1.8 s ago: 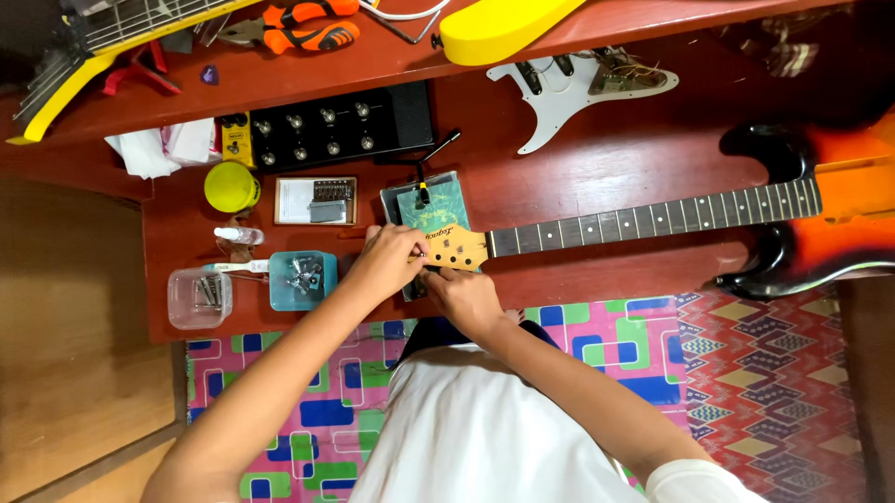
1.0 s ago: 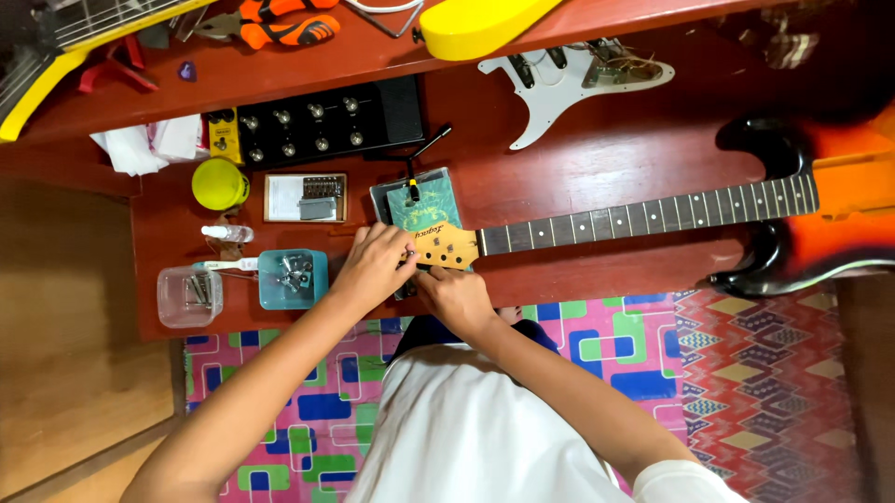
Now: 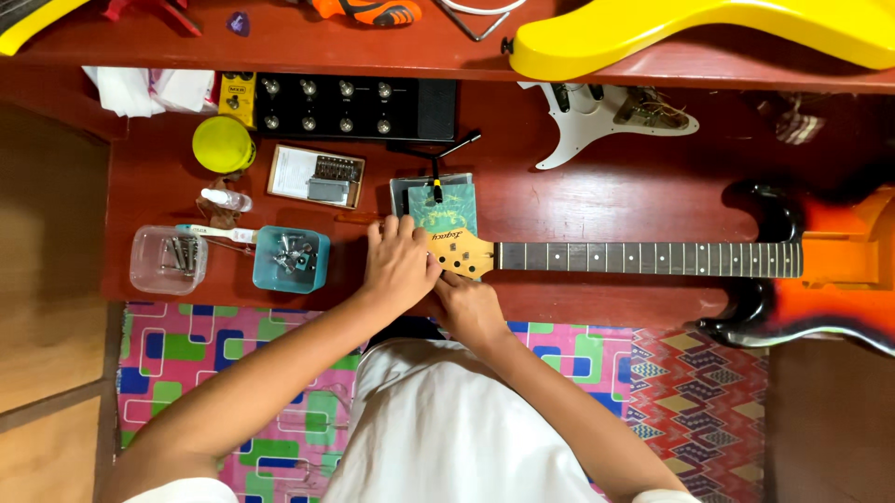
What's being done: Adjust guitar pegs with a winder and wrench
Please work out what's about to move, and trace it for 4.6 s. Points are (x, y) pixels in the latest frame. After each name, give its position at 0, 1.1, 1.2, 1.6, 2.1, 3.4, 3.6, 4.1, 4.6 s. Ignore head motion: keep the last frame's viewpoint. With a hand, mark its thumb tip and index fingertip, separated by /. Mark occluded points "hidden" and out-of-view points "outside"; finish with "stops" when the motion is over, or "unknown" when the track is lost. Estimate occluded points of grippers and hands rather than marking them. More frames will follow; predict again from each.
left hand: (430, 261)/(417, 247) (406, 257)/(410, 253) (404, 257)/(407, 250) (407, 257)/(398, 236) (404, 262)/(395, 244) (424, 283)/(402, 273) (425, 281)/(412, 268) (423, 280)/(421, 264) (420, 269)/(410, 265)
right hand: (432, 296)/(439, 297) (422, 262)/(423, 252) (424, 263)/(421, 252) (414, 259)/(415, 255) (424, 267)/(413, 246) (416, 264)/(410, 239) (415, 265)/(408, 243) (421, 264)/(411, 242) (421, 257)/(415, 236)

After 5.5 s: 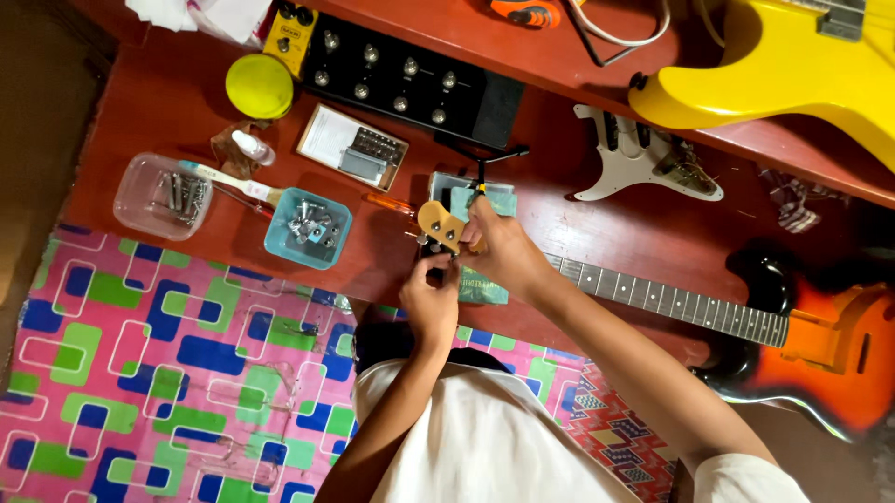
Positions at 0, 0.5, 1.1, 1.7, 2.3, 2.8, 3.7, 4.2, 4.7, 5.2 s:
chrome tuning peg: (450, 260) (451, 258) (455, 260) (457, 257) (456, 253) (446, 246) (443, 243) (444, 242) (446, 245) hidden
left hand: (459, 262)/(452, 259) (455, 263)/(450, 257) (453, 252)/(453, 253) (447, 247)/(444, 252) (453, 237)/(454, 241) (452, 226)/(449, 239) (456, 219)/(452, 235) (460, 216)/(449, 240) (460, 222)/(457, 244) (456, 230)/(443, 242)
right hand: (461, 257)/(469, 231) (461, 258)/(470, 234) (467, 261)/(477, 233) (470, 262)/(469, 237) (461, 253)/(473, 225) (454, 241)/(479, 216) (468, 241)/(472, 219) (459, 244)/(459, 235) (460, 248)/(470, 237) (458, 244)/(467, 240)

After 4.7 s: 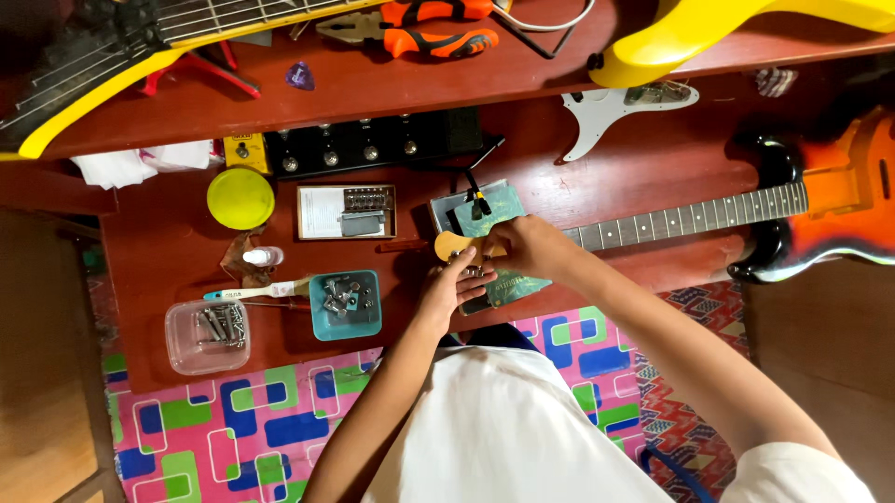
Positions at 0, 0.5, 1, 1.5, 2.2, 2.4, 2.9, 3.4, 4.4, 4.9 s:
small metal bushing nut with washer: (485, 256) (484, 250) (486, 255) (505, 247) (535, 235) (545, 236) (573, 249) (560, 257) (545, 271) (418, 309)
left hand: (479, 246)/(483, 263) (478, 252)/(468, 264) (480, 254)/(461, 270) (501, 257)/(497, 250) (532, 239)/(530, 240) (550, 236)/(545, 238) (554, 248)/(554, 248) (545, 249)/(546, 246) (533, 284)/(531, 267) (413, 316)/(414, 307)
right hand: (488, 266)/(492, 251) (483, 262)/(488, 252) (486, 259)/(492, 254) (510, 255)/(507, 257) (542, 240)/(562, 199) (547, 239)/(568, 209) (580, 245)/(601, 252) (576, 264)/(581, 267) (554, 278)/(570, 273) (421, 311)/(433, 301)

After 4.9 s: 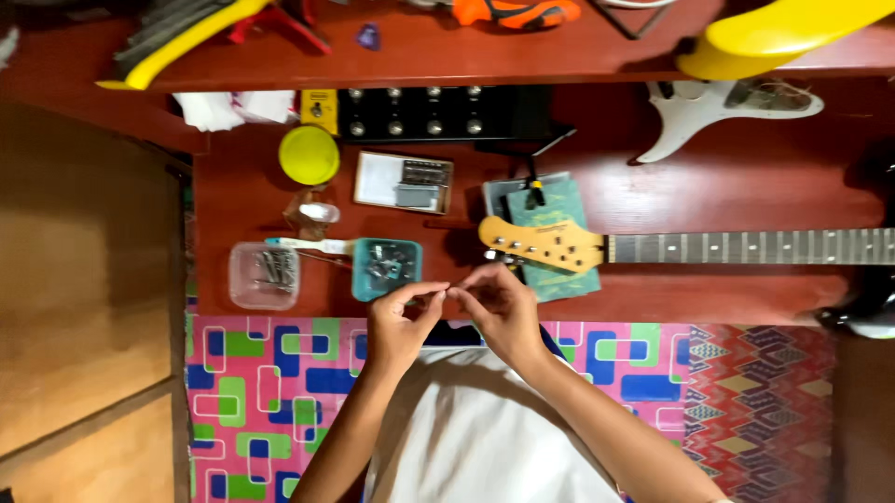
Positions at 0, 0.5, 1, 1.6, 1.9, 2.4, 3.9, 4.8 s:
sunburst electric guitar: (797, 247) (797, 247) (797, 247) (797, 247) (797, 247) (797, 247) (809, 249) (821, 250)
black Y-shaped socket wrench: (531, 156) (531, 156) (531, 156) (531, 156) (531, 156) (534, 160) (625, 213) (614, 227)
green book: (551, 240) (551, 240) (551, 240) (551, 240) (551, 240) (551, 240) (557, 238) (533, 243)
small metal bushing nut with washer: (450, 289) (363, 270) (382, 275) (380, 271) hidden hidden hidden hidden
left hand: (445, 296)/(446, 287) (352, 276)/(355, 276) (333, 273)/(339, 277) (334, 273)/(343, 271) (332, 272)/(346, 269) (422, 284)/(440, 281) (569, 311)/(587, 299) (538, 299)/(544, 281)
right hand: (453, 292)/(466, 284) (367, 281)/(372, 273) (384, 288)/(387, 285) (389, 279)/(391, 282) (387, 273)/(392, 281) (515, 180)/(543, 177) (623, 234)/(625, 231) (621, 243)/(628, 234)

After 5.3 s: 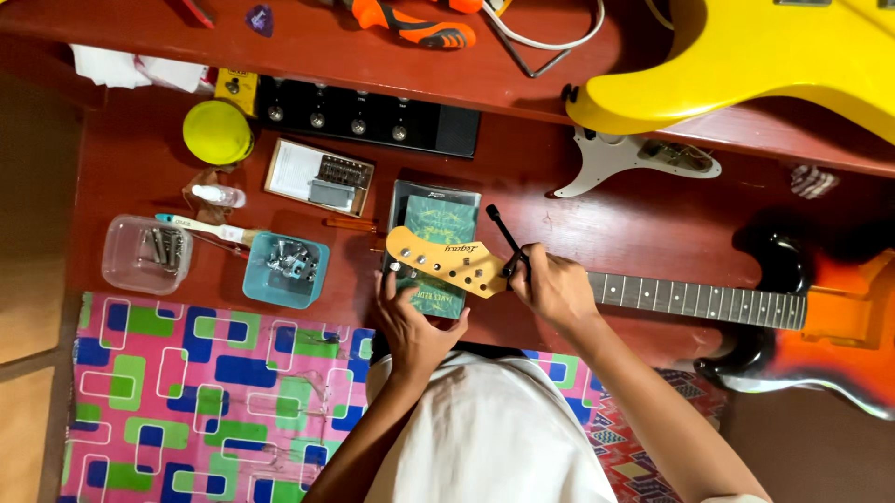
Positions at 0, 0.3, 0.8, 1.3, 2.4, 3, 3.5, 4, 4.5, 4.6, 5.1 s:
sunburst electric guitar: (702, 300) (718, 305) (715, 300) (718, 301) (714, 298) (709, 302) (682, 296) (663, 296) (672, 298) stops
black Y-shaped socket wrench: (517, 251) (537, 255) (532, 252) (535, 249) (533, 245) (524, 251) (454, 244) (423, 252) (401, 252) (407, 256) (394, 254)
chrome tuning peg: hidden hidden hidden (443, 279) (437, 273) (299, 265) (288, 259) (281, 262) hidden hidden hidden
left hand: (466, 308)/(416, 288) (467, 312)/(417, 290) (443, 297)/(412, 288) (454, 287)/(446, 277) (459, 276)/(453, 271) (292, 278)/(291, 271) (279, 261)/(277, 252) (275, 260)/(272, 254) (403, 219)/(383, 235) (409, 211)/(385, 236) (394, 231)/(368, 260)
right hand: (519, 266)/(528, 259) (536, 268)/(546, 261) (531, 264)/(540, 259) (535, 263)/(544, 258) (537, 262)/(543, 251) (524, 272)/(533, 258) (441, 249)/(455, 240) (422, 258)/(433, 252) (425, 265)/(431, 259) (432, 270)/(436, 255) (487, 239)/(469, 242)

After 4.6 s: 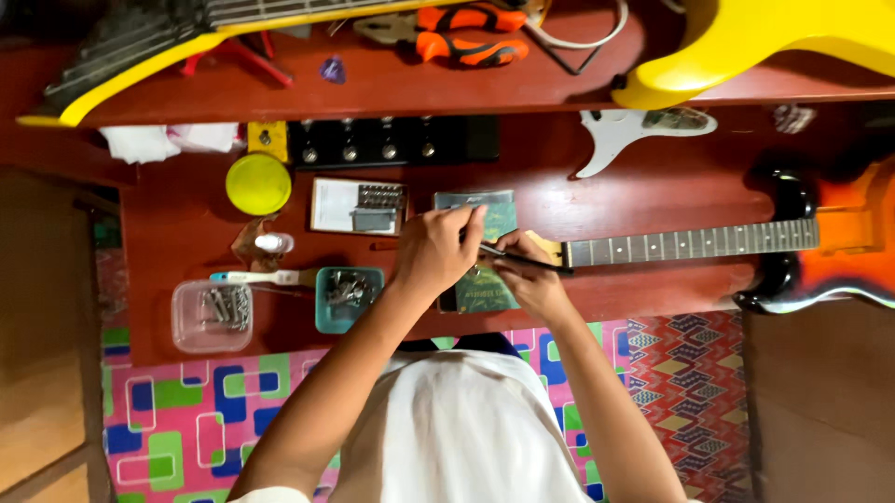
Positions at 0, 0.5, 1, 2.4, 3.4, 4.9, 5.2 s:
black Y-shaped socket wrench: (492, 251) (483, 253) (498, 252) (498, 251) hidden (486, 201) (488, 206)
left hand: (486, 212)/(464, 240) (473, 233)/(452, 265) (534, 304)/(497, 302) (501, 276)/(492, 237) (494, 264)/(491, 232) (465, 214)/(467, 211) (467, 215)/(474, 205)
right hand: (496, 264)/(498, 249) (549, 222)/(529, 230) (484, 183)/(489, 187) (498, 198)/(503, 174) (493, 212)/(488, 193) (481, 265)/(495, 247) (477, 268)/(483, 253)

